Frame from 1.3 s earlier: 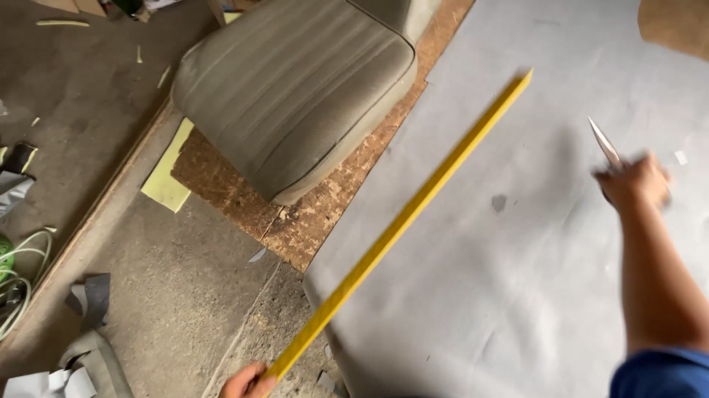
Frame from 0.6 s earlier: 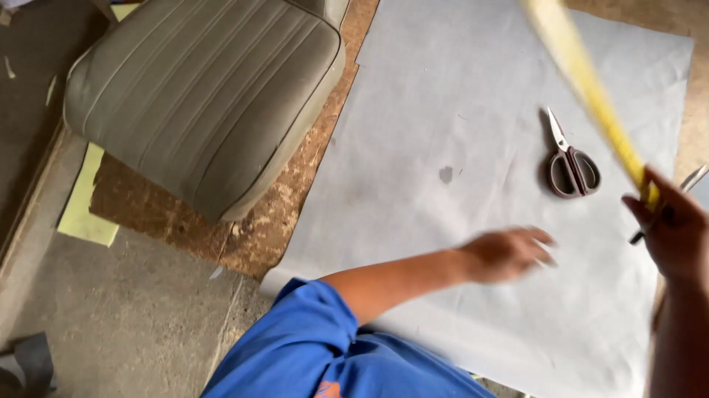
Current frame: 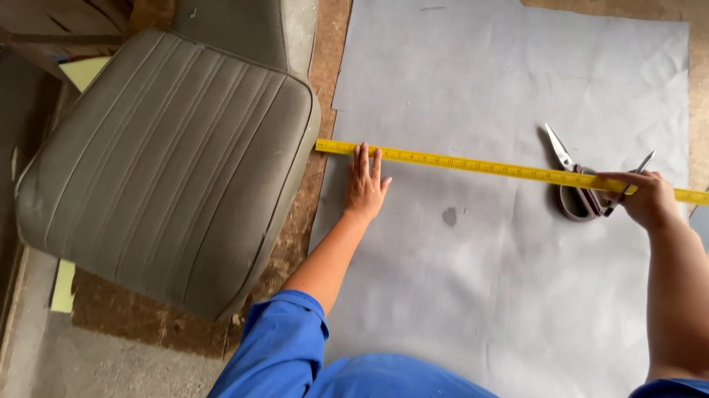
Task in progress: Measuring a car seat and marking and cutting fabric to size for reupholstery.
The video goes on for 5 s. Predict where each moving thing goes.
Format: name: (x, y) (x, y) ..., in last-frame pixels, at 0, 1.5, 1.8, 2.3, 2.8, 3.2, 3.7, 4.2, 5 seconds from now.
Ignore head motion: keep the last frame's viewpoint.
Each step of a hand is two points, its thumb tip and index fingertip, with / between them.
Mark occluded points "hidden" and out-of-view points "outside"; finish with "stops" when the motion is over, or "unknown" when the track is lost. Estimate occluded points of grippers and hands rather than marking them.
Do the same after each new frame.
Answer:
long yellow ruler: (534, 174) (512, 166) (529, 177) (499, 314) (438, 350) (436, 350) (445, 290) (445, 289) outside
black and silver pen: (630, 182) (539, 173) (546, 170) (569, 377) outside outside (491, 339) (482, 237) hidden
left hand: (391, 177)/(378, 147) (388, 178)/(377, 151) (390, 177)/(379, 147) (398, 198)/(388, 171) (445, 294)/(447, 265) (445, 303)/(450, 258) (444, 313)/(451, 262) (443, 311)/(451, 262) (449, 357)/(463, 331)
right hand: (604, 191)/(600, 174) (521, 166)/(516, 170) (536, 186)/(539, 179) (524, 374)/(558, 369) outside outside (482, 327)/(490, 328) (472, 223)/(467, 228) outside

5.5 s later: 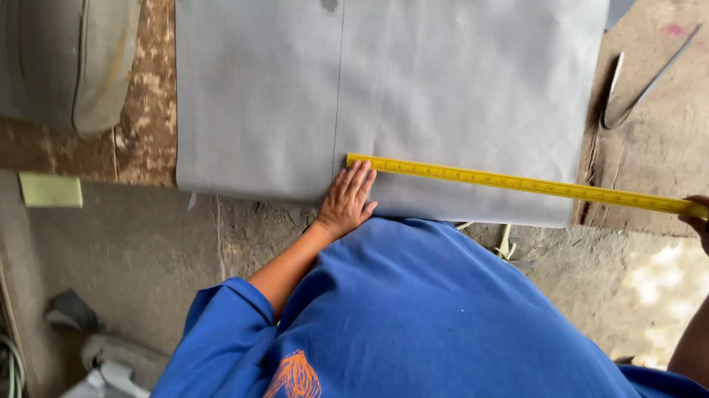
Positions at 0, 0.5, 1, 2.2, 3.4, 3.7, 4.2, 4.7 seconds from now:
long yellow ruler: (587, 193) (583, 175) (583, 174) (584, 171) (620, 140) (655, 23) (617, 7) outside
black and silver pen: hidden (697, 167) (697, 175) (458, 146) (598, 154) (617, 45) (610, 39) outside
left hand: (377, 201)/(375, 170) (385, 201)/(369, 168) (387, 201)/(368, 165) (387, 202)/(374, 162) (401, 142)/(387, 104) (409, 58)/(398, 16) stops
right hand: (675, 207)/(684, 186) (661, 178)/(666, 160) (651, 181)/(664, 158) (432, 147)/(425, 148) (579, 139)/(580, 141) (596, 36)/(596, 31) (592, 23)/(590, 21) outside

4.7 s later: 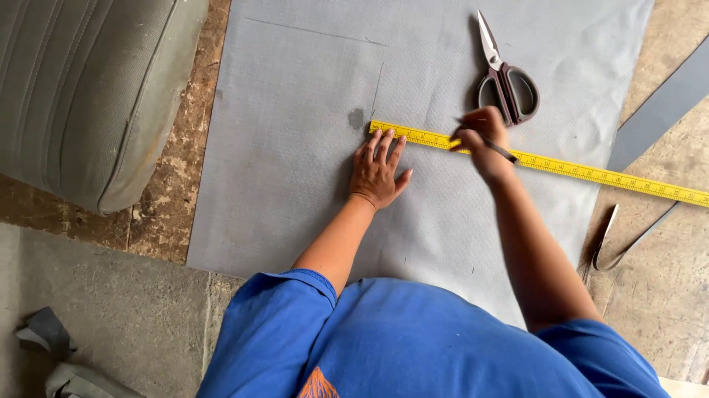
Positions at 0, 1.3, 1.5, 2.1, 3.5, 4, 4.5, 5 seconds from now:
long yellow ruler: (593, 175) (563, 177) (595, 178) (602, 179) hidden (392, 213) (402, 242) (412, 188)
scissors with dark maroon handles: (501, 75) (623, 103) (649, 107) stops
black and silver pen: (490, 144) (617, 141) (600, 141) (532, 143) hidden (380, 337) (374, 385) (471, 177)
left hand: (410, 171)/(405, 136) (412, 175)/(404, 140) (409, 172)/(403, 139) (408, 172)/(404, 139) (409, 173)/(401, 140) (400, 204)/(407, 164) (416, 203)/(426, 159) (407, 217)/(419, 163)
right hand: (464, 132)/(465, 119) (636, 115)/(631, 112) (592, 121)/(595, 111) (508, 136)/(502, 134) unknown

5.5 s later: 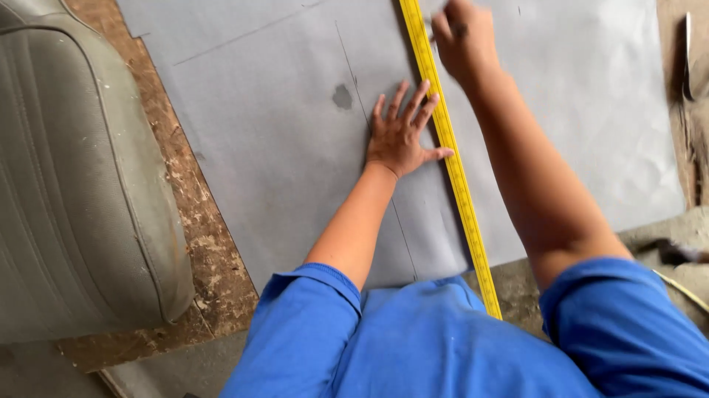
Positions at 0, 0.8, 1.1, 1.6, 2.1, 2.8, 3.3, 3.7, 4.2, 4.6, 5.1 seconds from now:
long yellow ruler: (448, 144) (515, 150) (499, 120) (483, 111) (499, 123) (480, 42) outside outside outside outside outside
black and silver pen: (452, 27) (593, 301) (688, 254) outside (597, 278) (568, 86) outside outside outside outside outside
left hand: (451, 153)/(436, 94) (526, 130)/(515, 68) (527, 135)/(512, 73) (516, 135)/(505, 71) (525, 135)/(506, 75) (293, 83)/(245, 72) (286, 35)/(249, 48) (299, 45)/(252, 54) (301, 39)/(249, 47) (301, 40)/(250, 47) (329, 131)/(292, 116)
right hand: (440, 16)/(441, 32) (566, 297)/(577, 298) (692, 242)/(684, 235) outside (594, 294)/(586, 290) unknown

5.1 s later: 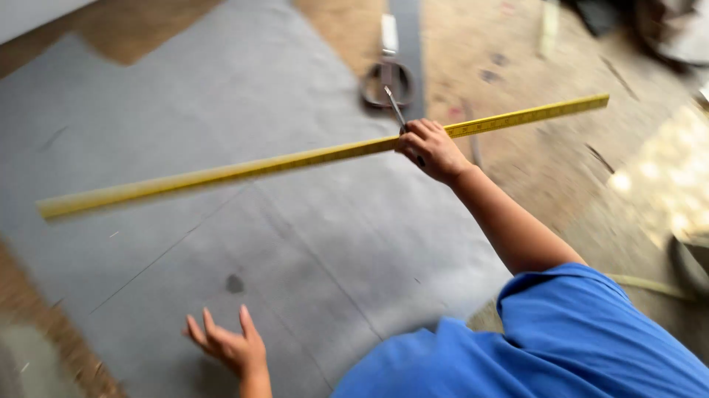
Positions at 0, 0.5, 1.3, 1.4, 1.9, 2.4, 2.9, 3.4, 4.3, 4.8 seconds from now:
long yellow ruler: (349, 150) (531, 99) (561, 146) (561, 146) (561, 146) (561, 146) (561, 146) (561, 146) hidden hidden
scissors with dark maroon handles: (388, 69) (388, 69) (396, 76) (402, 115) (466, 389) outside outside outside outside outside
black and silver pen: (402, 119) (531, 100) (448, 71) (448, 71) (448, 71) (448, 71) hidden hidden hidden hidden
large gray fabric sheet: (244, 210) (244, 210) (244, 210) (244, 210) (244, 210) (244, 210) (298, 304) (345, 349) (353, 342) (350, 339)
left hand: (242, 308)/(204, 312) (305, 335)/(271, 332) (304, 329)/(272, 327) (302, 331)/(270, 329) outside (335, 387)/(323, 375) outside outside outside outside
right hand: (399, 146)/(401, 145) (523, 126)/(507, 108) (387, 83)/(409, 76) (395, 104)/(410, 103) outside/(438, 370) outside outside outside outside outside

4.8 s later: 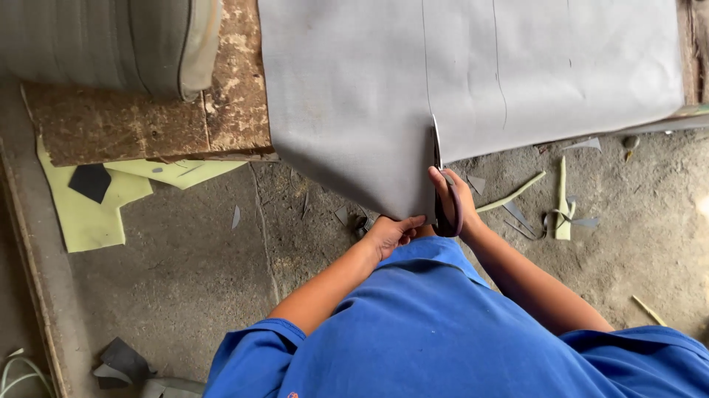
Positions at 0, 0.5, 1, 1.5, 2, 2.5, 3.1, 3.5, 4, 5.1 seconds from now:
scissors with dark maroon handles: (441, 180) (434, 125) (422, 55) outside outside outside outside outside outside outside
large gray fabric sheet: (460, 66) (454, 34) (449, 3) outside outside outside outside stops
left hand: (427, 221)/(417, 223) (415, 230)/(407, 224) (400, 240)/(393, 233) (377, 243)/(370, 230) (361, 253)/(352, 251) (373, 248)/(363, 255) (423, 42)/(408, 9) (425, 55)/(412, 25) (425, 54)/(412, 24) (428, 59)/(417, 27)
right hand: (430, 169)/(432, 182) (422, 111)/(422, 131) (405, 33)/(410, 73) outside outside outside outside outside outside outside

